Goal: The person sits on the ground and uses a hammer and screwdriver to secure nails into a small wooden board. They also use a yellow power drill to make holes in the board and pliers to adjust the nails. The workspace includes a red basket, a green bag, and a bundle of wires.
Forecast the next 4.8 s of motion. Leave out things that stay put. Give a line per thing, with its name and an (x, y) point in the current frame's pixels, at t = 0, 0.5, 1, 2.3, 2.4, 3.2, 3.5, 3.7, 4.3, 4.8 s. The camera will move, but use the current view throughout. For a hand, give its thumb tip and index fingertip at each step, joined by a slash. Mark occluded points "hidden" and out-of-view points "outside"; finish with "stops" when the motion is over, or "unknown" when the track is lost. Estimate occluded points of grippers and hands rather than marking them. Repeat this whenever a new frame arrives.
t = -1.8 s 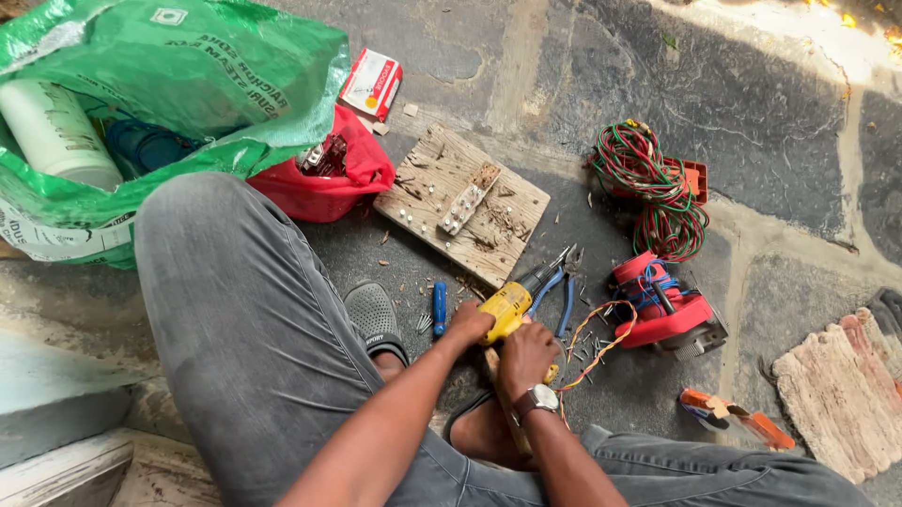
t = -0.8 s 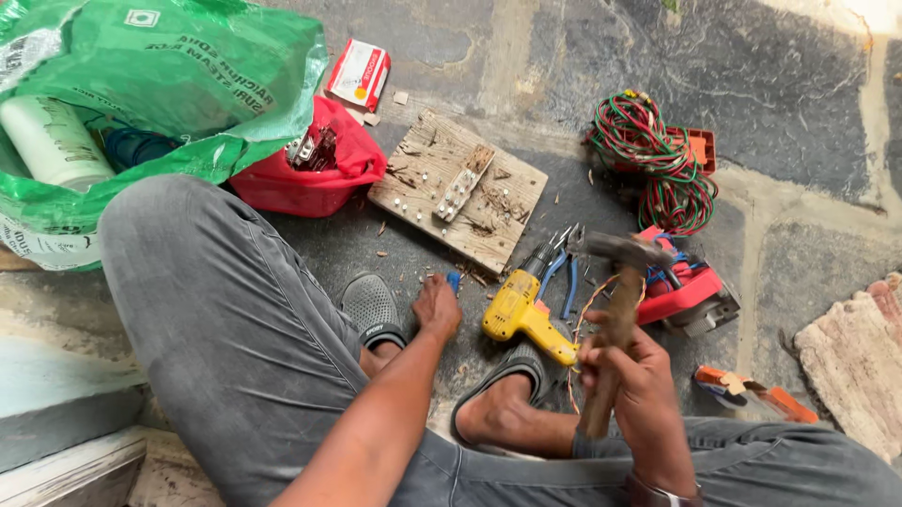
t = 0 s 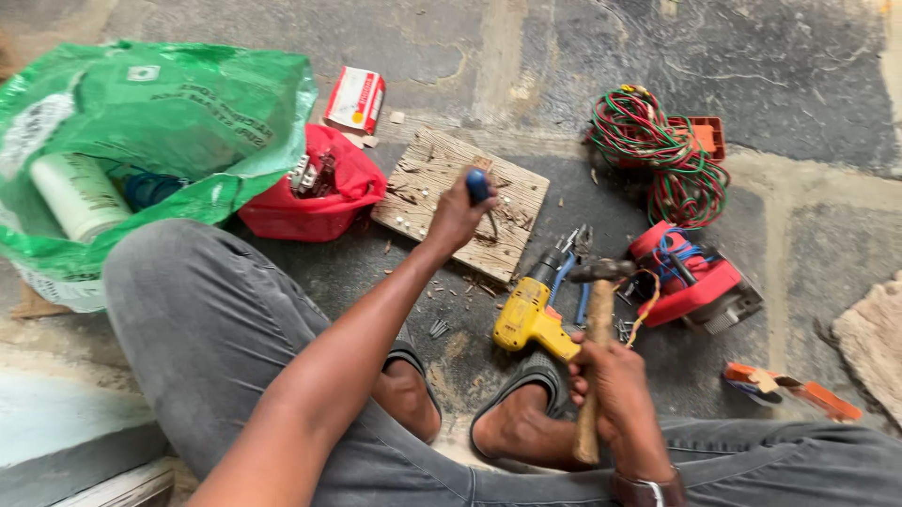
wooden-handled hammer: (598, 345) (551, 357) (567, 382) (541, 353) (542, 352) (539, 342) (542, 342) (542, 344) (543, 338) (588, 260)
blue-handled screwdriver: (481, 196) (487, 202) (485, 205) (477, 196) (482, 196) (461, 188) (476, 188) (484, 199) (496, 202) (505, 221)
left hand: (496, 202)/(486, 182) (504, 212)/(496, 196) (502, 214)/(492, 193) (502, 205)/(481, 175) (502, 205)/(478, 170) (484, 190)/(456, 172) (497, 192)/(473, 174) (505, 206)/(483, 181) (515, 217)/(495, 194) (524, 230)/(514, 211)
right hand: (578, 354)/(575, 343) (557, 373)/(568, 371) (691, 305)/(721, 295) (550, 372)/(556, 351) (548, 372)/(556, 357) (541, 361)/(548, 354) (545, 364)/(549, 357) (544, 365)/(550, 358) (538, 357)/(544, 365) (572, 299)/(573, 289)

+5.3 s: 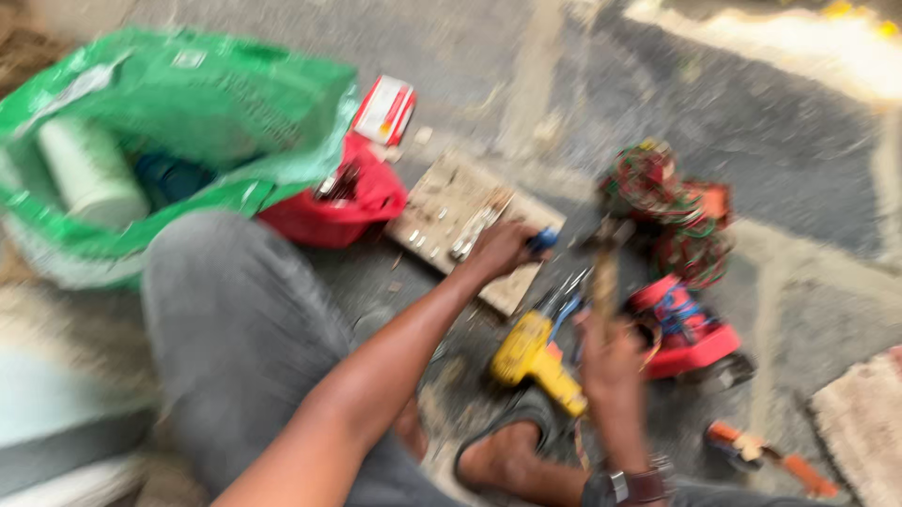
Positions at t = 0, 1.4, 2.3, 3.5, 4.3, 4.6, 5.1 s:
wooden-handled hammer: (603, 296) (815, 287) (668, 378) (646, 397) (634, 388) (732, 316) (690, 240)
blue-handled screwdriver: (540, 244) (525, 228) (518, 217) (517, 228) (524, 240) (530, 263) (527, 252)
left hand: (553, 249)/(541, 234) (541, 242)/(537, 233) (550, 228)/(524, 231) (538, 235)/(521, 239) (542, 250)/(541, 249) (542, 274)/(549, 269) (543, 269)/(541, 269)
right hand: (584, 309)/(594, 330) (707, 283)/(720, 275) (640, 384)/(638, 403) (622, 393)/(623, 412) (605, 392)/(607, 407) (666, 380)/(667, 382) (657, 347)/(661, 337)

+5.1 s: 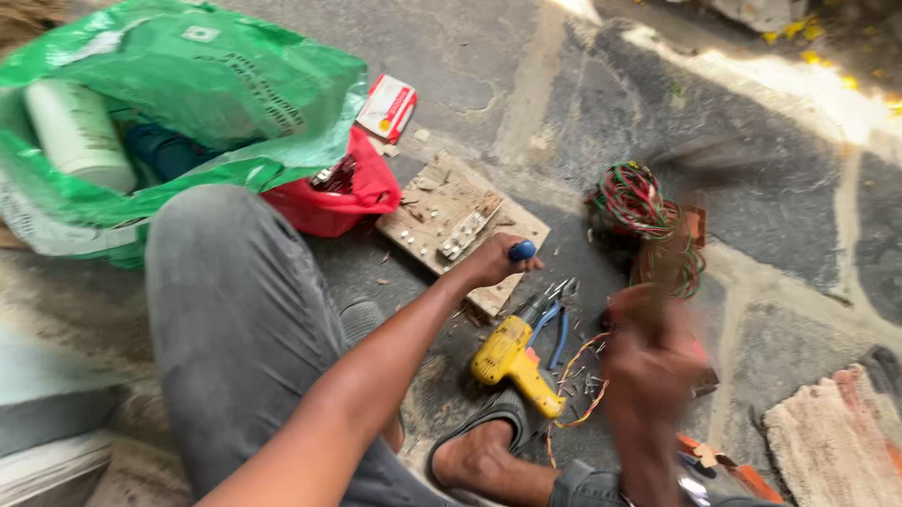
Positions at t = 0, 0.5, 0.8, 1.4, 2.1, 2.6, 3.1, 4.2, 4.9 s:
wooden-handled hammer: (674, 246) (671, 257) (623, 275) (567, 311) (580, 303) (613, 355) (595, 358) (585, 356) (670, 335)
blue-handled screwdriver: (519, 253) (526, 240) (519, 248) (514, 247) (482, 224) (472, 218) (487, 230) (488, 232) (505, 254)
left hand: (532, 272)/(530, 271) (531, 260)/(531, 261) (529, 263)/(526, 265) (521, 257)/(519, 261) (505, 241)/(503, 242) (494, 232)/(494, 224) (501, 245)/(505, 245) (499, 245)/(502, 243) (516, 264)/(517, 266)
right hand: (637, 341)/(641, 332) (632, 337)/(641, 328) (576, 340)/(588, 328) (560, 334)/(567, 326) (570, 354)/(576, 353) (580, 387)/(583, 377) (565, 388)/(568, 379) (559, 387)/(562, 377) (571, 327)/(585, 312)

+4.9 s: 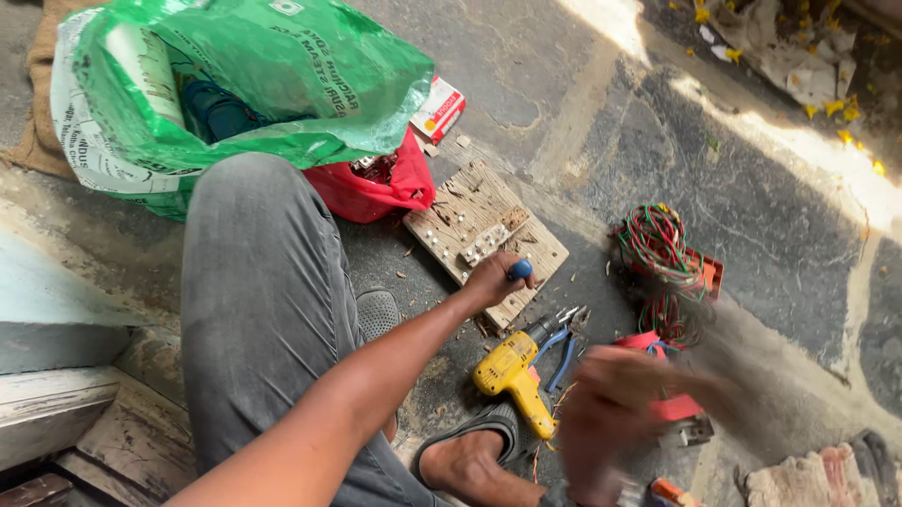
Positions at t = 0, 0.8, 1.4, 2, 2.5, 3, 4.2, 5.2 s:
wooden-handled hammer: (676, 383) (665, 286) (636, 237) (863, 381) (849, 399) (729, 295) (604, 415) (601, 409)
blue-handled screwdriver: (517, 272) (527, 273) (510, 259) (526, 259) (520, 277) (517, 262) (486, 238) (504, 240)
left hand: (526, 283)/(527, 285) (530, 286)/(533, 290) (522, 275)/(530, 278) (529, 269)/(535, 273) (533, 291)/(540, 291) (527, 285)/(538, 282) (504, 259)/(514, 250) (517, 266)/(517, 259)
right hand: (579, 357)/(595, 345) (623, 370)/(632, 357) (623, 329)/(635, 324) (665, 355)/(680, 345) (683, 384)/(706, 370) (660, 378)/(671, 372) (571, 446)/(574, 435) (569, 448)/(571, 437)

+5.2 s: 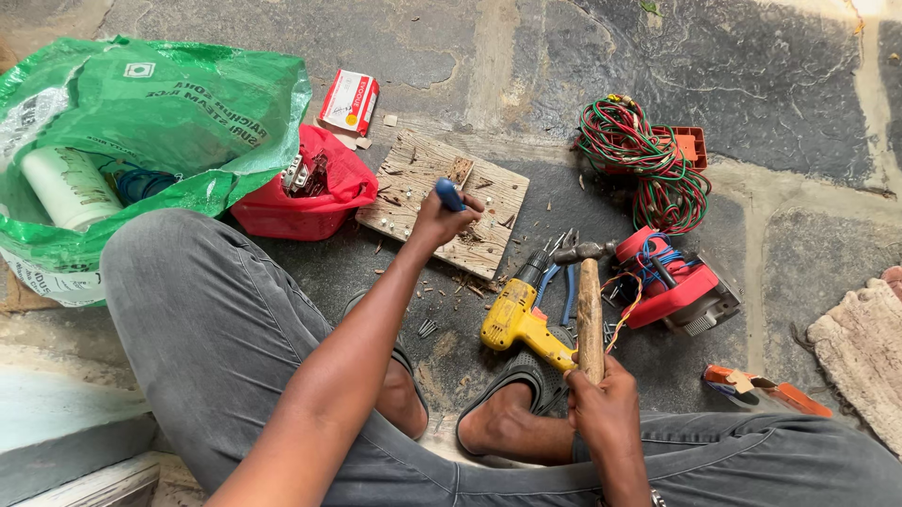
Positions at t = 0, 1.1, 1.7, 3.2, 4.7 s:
left hand: (477, 221)/(475, 214) (469, 202)/(466, 199) (483, 205)/(474, 216) (493, 215)/(479, 215) (475, 216)/(463, 213)

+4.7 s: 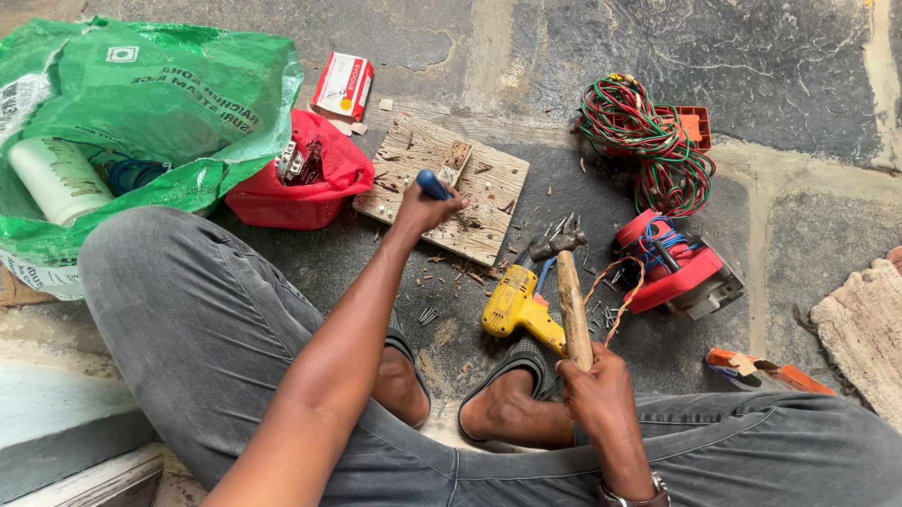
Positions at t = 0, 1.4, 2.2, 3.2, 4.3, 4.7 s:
blue-handled screwdriver: (438, 192) (462, 180) (437, 186) (439, 182) (459, 169) (456, 168)
left hand: (471, 202)/(460, 200) (481, 199)/(469, 194) (469, 195)/(457, 194) (468, 192)/(458, 191) (485, 181)/(477, 178) (478, 184)/(468, 180)

